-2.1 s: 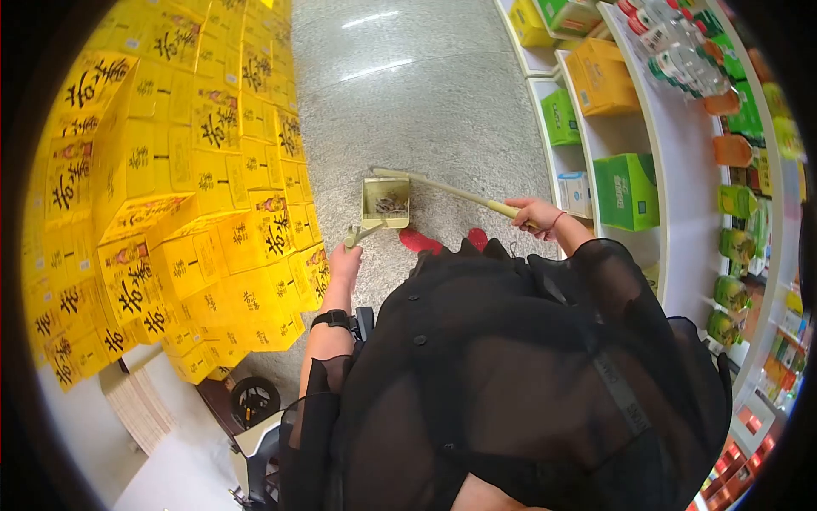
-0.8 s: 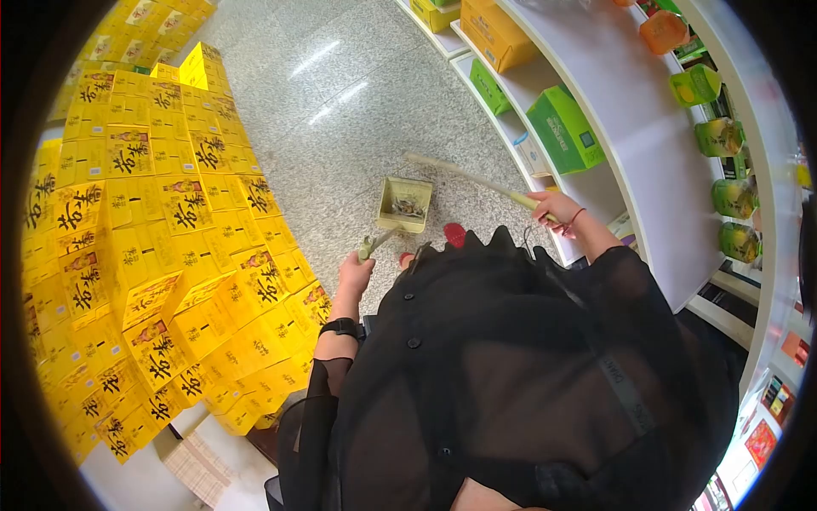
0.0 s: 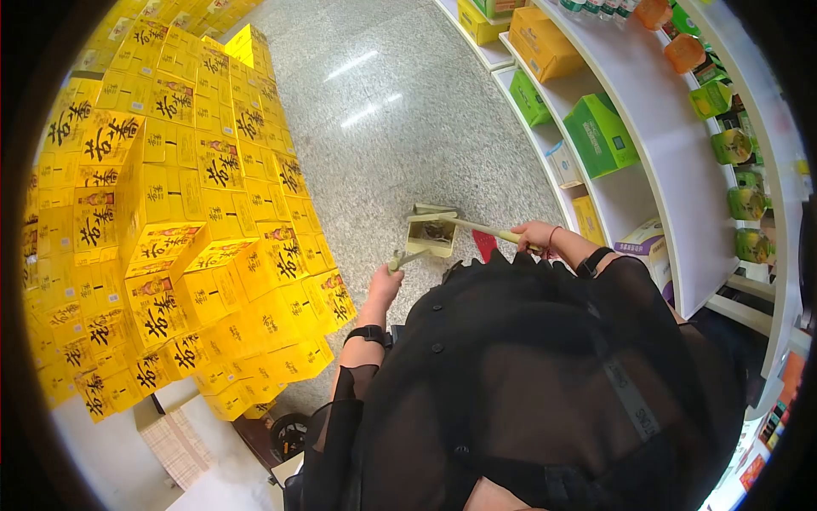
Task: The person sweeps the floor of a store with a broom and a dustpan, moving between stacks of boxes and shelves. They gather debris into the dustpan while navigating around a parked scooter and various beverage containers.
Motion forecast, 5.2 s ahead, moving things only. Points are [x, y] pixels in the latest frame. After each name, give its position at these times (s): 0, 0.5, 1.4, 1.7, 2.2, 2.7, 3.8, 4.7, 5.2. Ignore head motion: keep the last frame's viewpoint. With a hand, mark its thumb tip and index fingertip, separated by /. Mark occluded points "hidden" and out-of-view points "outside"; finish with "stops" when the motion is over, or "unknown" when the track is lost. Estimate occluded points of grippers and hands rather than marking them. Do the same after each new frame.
pale green dustpan: [431, 235] [420, 261] [428, 278] [447, 294] [489, 317] [500, 344] [458, 411] [438, 450] [435, 450]
pale green broom: [472, 226] [522, 224] [493, 298] [543, 288] [572, 308] [569, 333] [505, 393] [483, 420] [459, 416]
left hand: [403, 274]/[397, 270] [389, 297]/[387, 291] [407, 303]/[404, 296] [431, 317]/[426, 309] [480, 348]/[472, 338] [497, 367]/[489, 357] [460, 429]/[455, 423] [448, 465]/[443, 460] [446, 466]/[442, 461]
right hand: [520, 250]/[508, 232] [561, 268]/[561, 246] [536, 332]/[533, 313] [582, 331]/[580, 308] [595, 343]/[593, 325] [619, 362]/[612, 341] [566, 408]/[557, 386] [527, 430]/[521, 413] [508, 417]/[497, 400]

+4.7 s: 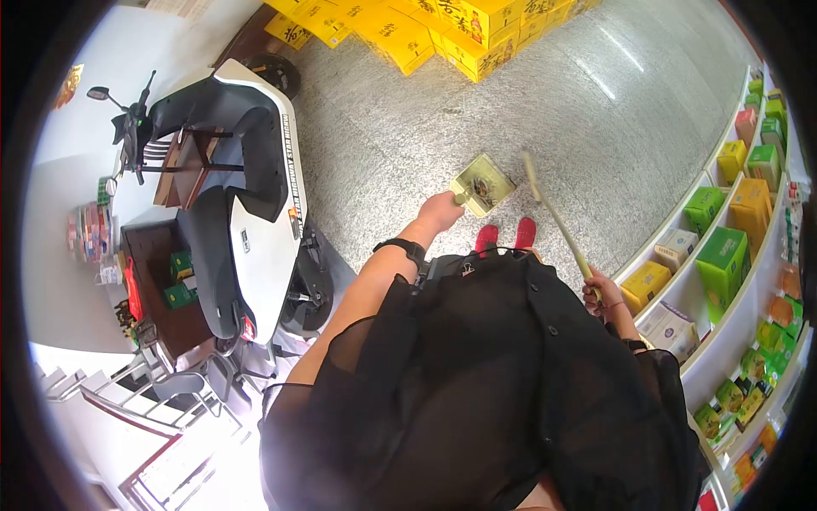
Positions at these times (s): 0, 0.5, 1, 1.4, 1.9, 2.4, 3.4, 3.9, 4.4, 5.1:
pale green dustpan: [483, 185] [472, 185] [454, 186] [440, 191] [376, 185] [325, 185] [311, 130] [296, 111] [267, 112] [252, 109]
pale green broom: [558, 224] [570, 186] [564, 149] [480, 177] [448, 110] [386, 151] [355, 65] [313, 55] [299, 54] [270, 53]
left hand: [460, 211]/[455, 204] [450, 211]/[443, 206] [448, 218]/[438, 216] [433, 217]/[423, 217] [361, 224]/[357, 223] [321, 224]/[319, 224] [304, 168]/[304, 176] [292, 135]/[293, 143] [264, 129]/[266, 137] [249, 127]/[250, 132]
right hand: [587, 280]/[585, 264] [622, 238]/[615, 220] [595, 182]/[592, 173] [545, 188]/[531, 182] [489, 128]/[486, 123] [427, 170]/[424, 162] [386, 68]/[387, 67] [349, 30]/[348, 36] [312, 56]/[315, 55] [288, 40]/[294, 40]

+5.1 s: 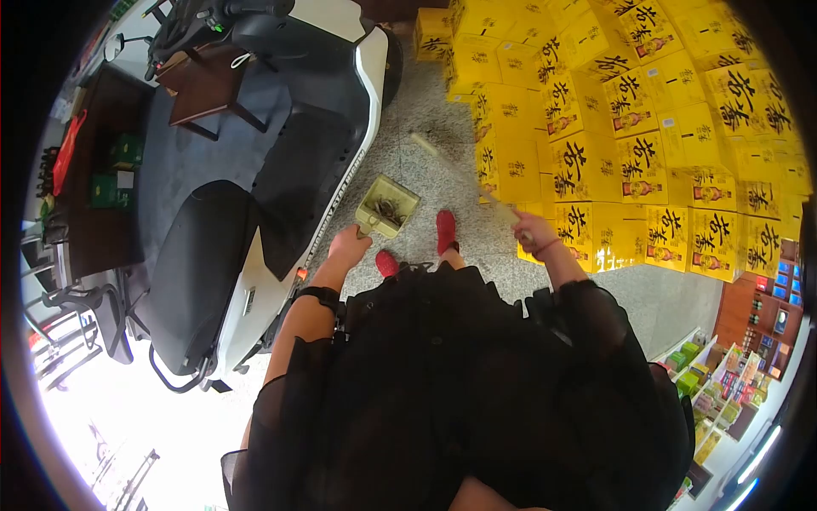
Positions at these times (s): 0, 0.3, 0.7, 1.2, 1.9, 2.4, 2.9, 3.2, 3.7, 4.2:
pale green dustpan: [386, 208] [405, 188] [423, 156] [430, 143] [424, 160] [393, 200] [358, 256] [354, 268] [366, 289] [388, 322]
pale green broom: [474, 183] [490, 136] [483, 148] [487, 68] [475, 144] [469, 142] [405, 242] [414, 266] [459, 245] [441, 321]
left hand: [369, 240]/[360, 233] [372, 233]/[361, 230] [399, 204]/[387, 203] [410, 200]/[397, 203] [397, 212]/[388, 217] [365, 255]/[356, 254] [331, 308]/[324, 305] [326, 312]/[320, 310] [334, 336]/[328, 333] [354, 363]/[349, 361]
right hand: [513, 229]/[508, 213] [503, 163]/[501, 156] [527, 177]/[514, 164] [507, 92]/[501, 90] [524, 176]/[506, 160] [504, 177]/[494, 165] [452, 281]/[437, 255] [474, 293]/[460, 272] [471, 274]/[470, 267] [478, 340]/[461, 324]

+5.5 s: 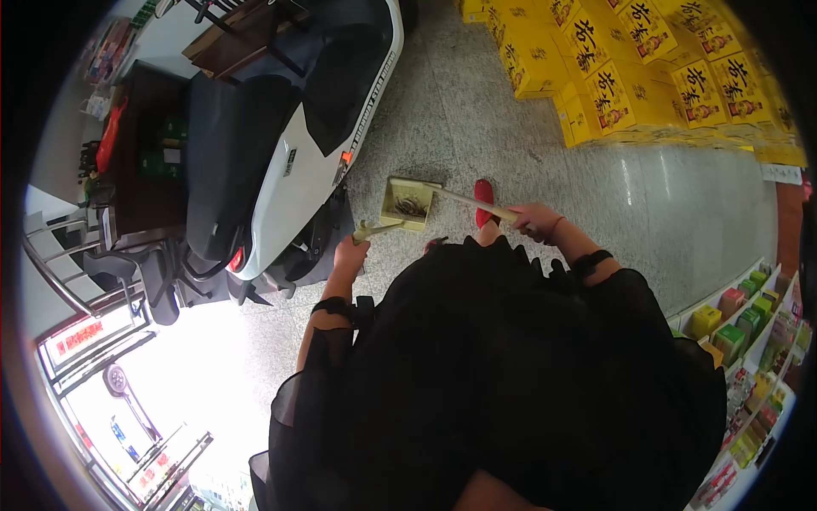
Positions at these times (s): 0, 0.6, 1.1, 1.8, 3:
pale green dustpan: [406, 206] [390, 246] [400, 260] [417, 298] [369, 333]
pale green broom: [468, 202] [506, 208] [462, 274] [550, 280] [431, 301]
left hand: [366, 244]/[359, 243] [343, 284]/[340, 280] [358, 288]/[352, 283] [367, 329]/[362, 325] [329, 366]/[325, 361]
right hand: [515, 228]/[501, 213] [508, 239]/[508, 234] [501, 307]/[494, 285] [543, 307]/[545, 301] [434, 331]/[437, 315]

